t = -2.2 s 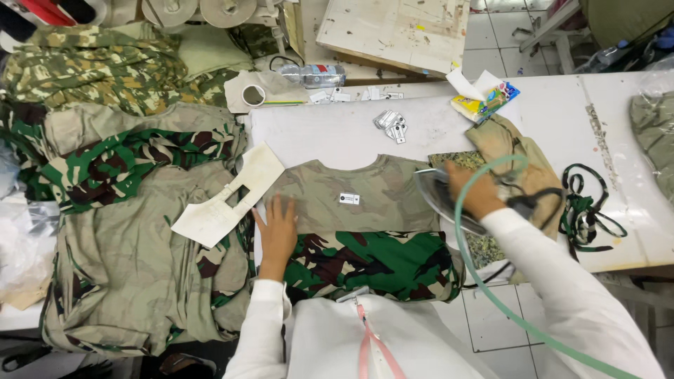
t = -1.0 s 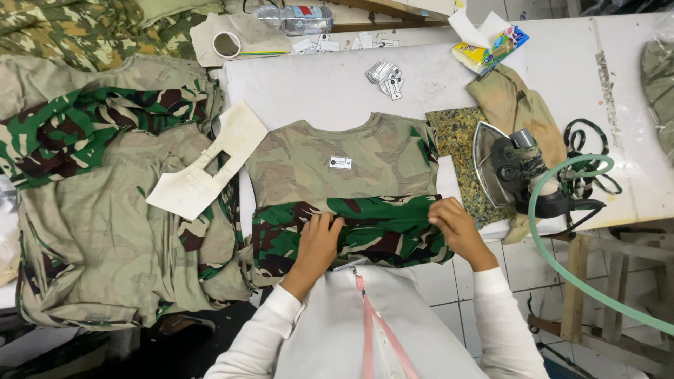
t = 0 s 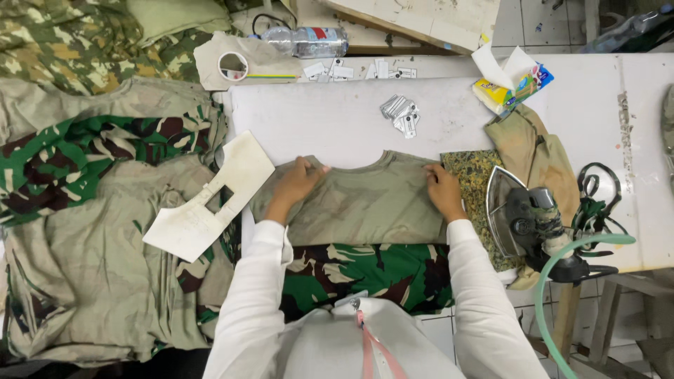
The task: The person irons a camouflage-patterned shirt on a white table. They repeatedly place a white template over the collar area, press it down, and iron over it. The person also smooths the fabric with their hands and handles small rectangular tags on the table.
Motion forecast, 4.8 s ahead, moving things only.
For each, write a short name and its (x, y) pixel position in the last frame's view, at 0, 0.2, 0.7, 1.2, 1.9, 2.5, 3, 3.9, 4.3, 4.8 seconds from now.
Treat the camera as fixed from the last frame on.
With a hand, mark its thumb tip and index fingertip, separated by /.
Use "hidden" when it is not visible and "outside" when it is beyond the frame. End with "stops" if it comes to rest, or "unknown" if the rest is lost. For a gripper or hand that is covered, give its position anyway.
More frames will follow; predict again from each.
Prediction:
white collar template: (213, 198) (213, 198) (213, 198) (213, 198) (209, 194) (307, 185) (342, 195) (353, 195) stops
left hand: (329, 166)/(310, 168) (307, 182)/(299, 156) (368, 238)/(378, 228) (334, 194)/(335, 172) (169, 243)/(148, 258) (239, 181)/(229, 172) (286, 184)/(280, 184) (330, 204)/(328, 176) (328, 199)/(329, 175) (322, 196)/(326, 176)
right hand: (431, 174)/(425, 168) (436, 177)/(422, 168) (383, 188)/(376, 168) (380, 205)/(373, 184) (392, 186)/(396, 163) (403, 184)/(409, 163) (388, 188)/(400, 163) (388, 187)/(395, 168) stops

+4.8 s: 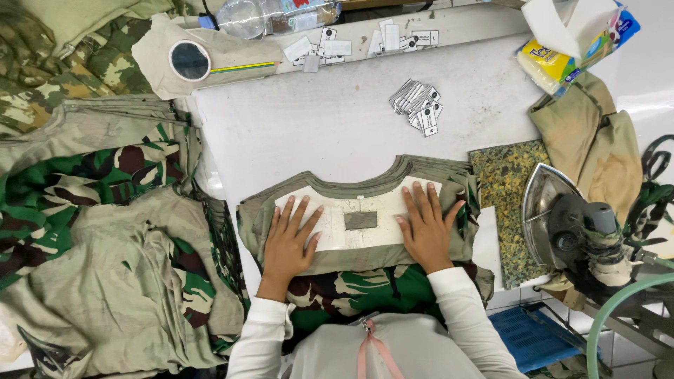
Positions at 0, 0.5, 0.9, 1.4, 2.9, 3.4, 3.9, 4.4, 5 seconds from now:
white collar template: (359, 219) (358, 223) (359, 223) (359, 221) (353, 232) stops
small rectangular tag: hidden hidden hidden hidden hidden hidden hidden (349, 130) (357, 223)
small rectangular tag: hidden hidden hidden hidden hidden (366, 134) (350, 137) (349, 152) (349, 152)
left hand: (321, 233)/(324, 209) (320, 235)/(322, 210) (320, 236)/(323, 211) (332, 242)/(329, 210) (327, 244)/(333, 212) (324, 244)/(330, 213) (323, 246)/(327, 215) (324, 247)/(328, 216) (326, 253)/(342, 230)
right hand: (397, 215)/(402, 190) (394, 217)/(401, 191) (396, 217)/(399, 192) (397, 216)/(401, 191) (417, 141)/(447, 126) (371, 148)/(378, 116) (357, 139)/(358, 125) (338, 137)/(335, 134) (360, 227)/(376, 212)

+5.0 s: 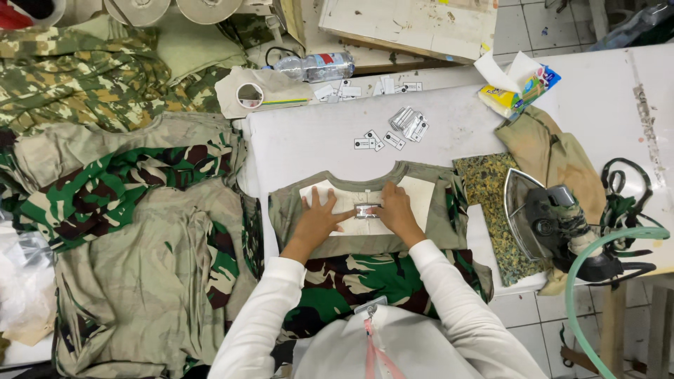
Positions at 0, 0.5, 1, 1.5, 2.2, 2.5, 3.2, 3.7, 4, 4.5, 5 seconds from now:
steam iron: (542, 216) (542, 216) (542, 217) (405, 205) (372, 196) (428, 206) (371, 207) (440, 215) (526, 207) stops
white collar template: (368, 210) (368, 210) (368, 210) (368, 210) (368, 210) (368, 213) (224, 240) stops
camouflage shirt panel: (366, 279) (366, 279) (366, 279) (366, 279) (366, 279) (366, 279) (366, 279) (366, 279) (366, 279) (377, 285) (384, 269)
left hand: (341, 230)/(355, 211) (341, 229)/(356, 210) (341, 230)/(358, 208) (339, 229)/(355, 209) (322, 216)/(302, 203) (320, 220)/(295, 203) (241, 279)/(210, 283) (350, 232)/(364, 218) (335, 235)/(351, 215) (346, 315)/(356, 308) (315, 287)/(323, 272)
right hand: (370, 212)/(383, 198) (373, 211)/(384, 200) (543, 200)/(562, 170) (406, 207)/(413, 189) (355, 174)/(368, 168) (425, 185)/(441, 177) (357, 206)/(363, 189) (437, 204)/(453, 192) (533, 188)/(562, 164) (442, 293)/(438, 295) (466, 264)/(462, 254)

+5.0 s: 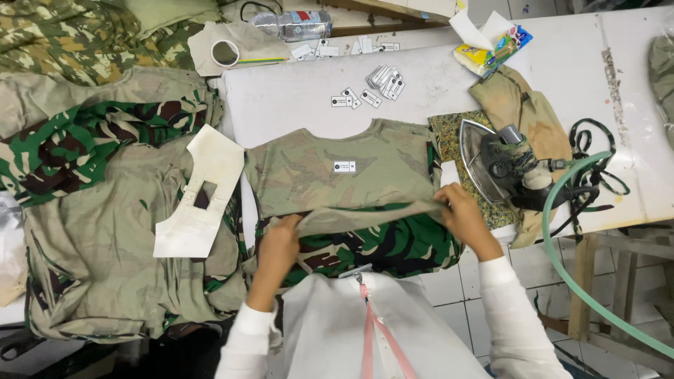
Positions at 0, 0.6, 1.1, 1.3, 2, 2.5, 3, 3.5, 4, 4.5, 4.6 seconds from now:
white collar template: (201, 195) (201, 195) (201, 195) (203, 191) (190, 173) (265, 145) (289, 157) (348, 174) stops
camouflage shirt panel: (360, 219) (343, 172) (344, 169) (344, 169) (344, 169) (344, 169) (351, 170) (346, 186) stops
left hand: (291, 235)/(300, 220) (271, 156)/(267, 144) (310, 167)/(312, 150) (237, 177)/(220, 160) (151, 207)/(148, 211) (206, 159)/(198, 170) (224, 154)/(216, 157) (293, 157)/(287, 157) (323, 173)/(322, 151) stops
right hand: (438, 209)/(434, 199) (396, 139)/(392, 134) (385, 170)/(377, 152) (369, 186)/(361, 162) (414, 161)/(427, 159) (416, 146)/(428, 131) (402, 124)/(401, 122) (371, 161)/(377, 138) (368, 165)/(372, 142) (371, 163)/(380, 142) (372, 162)/(380, 141)

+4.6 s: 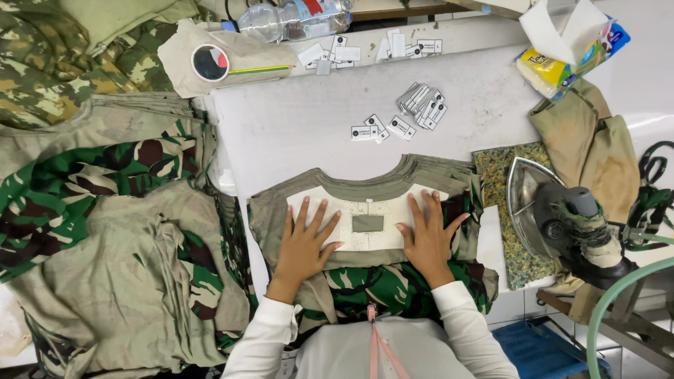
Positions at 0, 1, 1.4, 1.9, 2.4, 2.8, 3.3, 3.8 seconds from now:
left hand: (342, 243)/(341, 213) (347, 242)/(338, 215) (345, 244)/(339, 217) (346, 246)/(339, 217) (346, 246)/(338, 217) (347, 248)/(348, 218) (345, 250)/(349, 221) (342, 247)/(360, 212)
right hand: (398, 222)/(409, 196) (394, 221)/(408, 195) (396, 221)/(409, 197) (396, 223)/(409, 199) (397, 223)/(410, 199) (397, 225)/(410, 201) (398, 228)/(411, 204) (407, 226)/(384, 210)

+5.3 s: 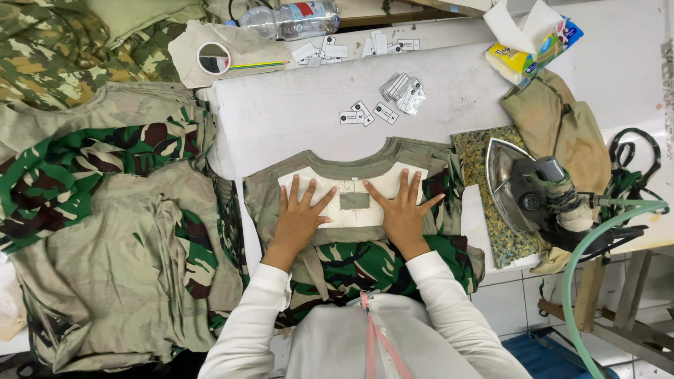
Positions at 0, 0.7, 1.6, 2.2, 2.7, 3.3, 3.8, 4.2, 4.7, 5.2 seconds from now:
steam iron: (528, 188) (528, 188) (528, 188) (528, 188) (524, 190) (381, 192) (364, 202) (398, 194) (377, 215) (355, 195)
white collar template: (354, 200) (356, 200) (343, 205) (343, 205) (343, 205) (343, 205) (343, 205) (344, 208) (172, 232) (165, 239)
small rectangular tag: (352, 117) (352, 117) (352, 154) (353, 204) (350, 206) (350, 206) (350, 206) (350, 206) hidden hidden
left hand: (330, 219)/(336, 189) (330, 220)/(337, 189) (327, 219)/(340, 191) (329, 223)/(340, 204) (328, 220)/(343, 200) (327, 221)/(339, 204) (328, 219)/(323, 186) (301, 209)/(267, 193) (156, 283)/(119, 302) (173, 303)/(147, 321)
right hand: (392, 201)/(366, 182) (391, 199)/(367, 181) (362, 155)/(361, 152) (364, 198)/(369, 188) (526, 185)/(564, 159) (388, 208)/(387, 179) (350, 203)/(372, 188) (391, 180)/(415, 172) (376, 228)/(389, 202) (339, 180)/(359, 167)

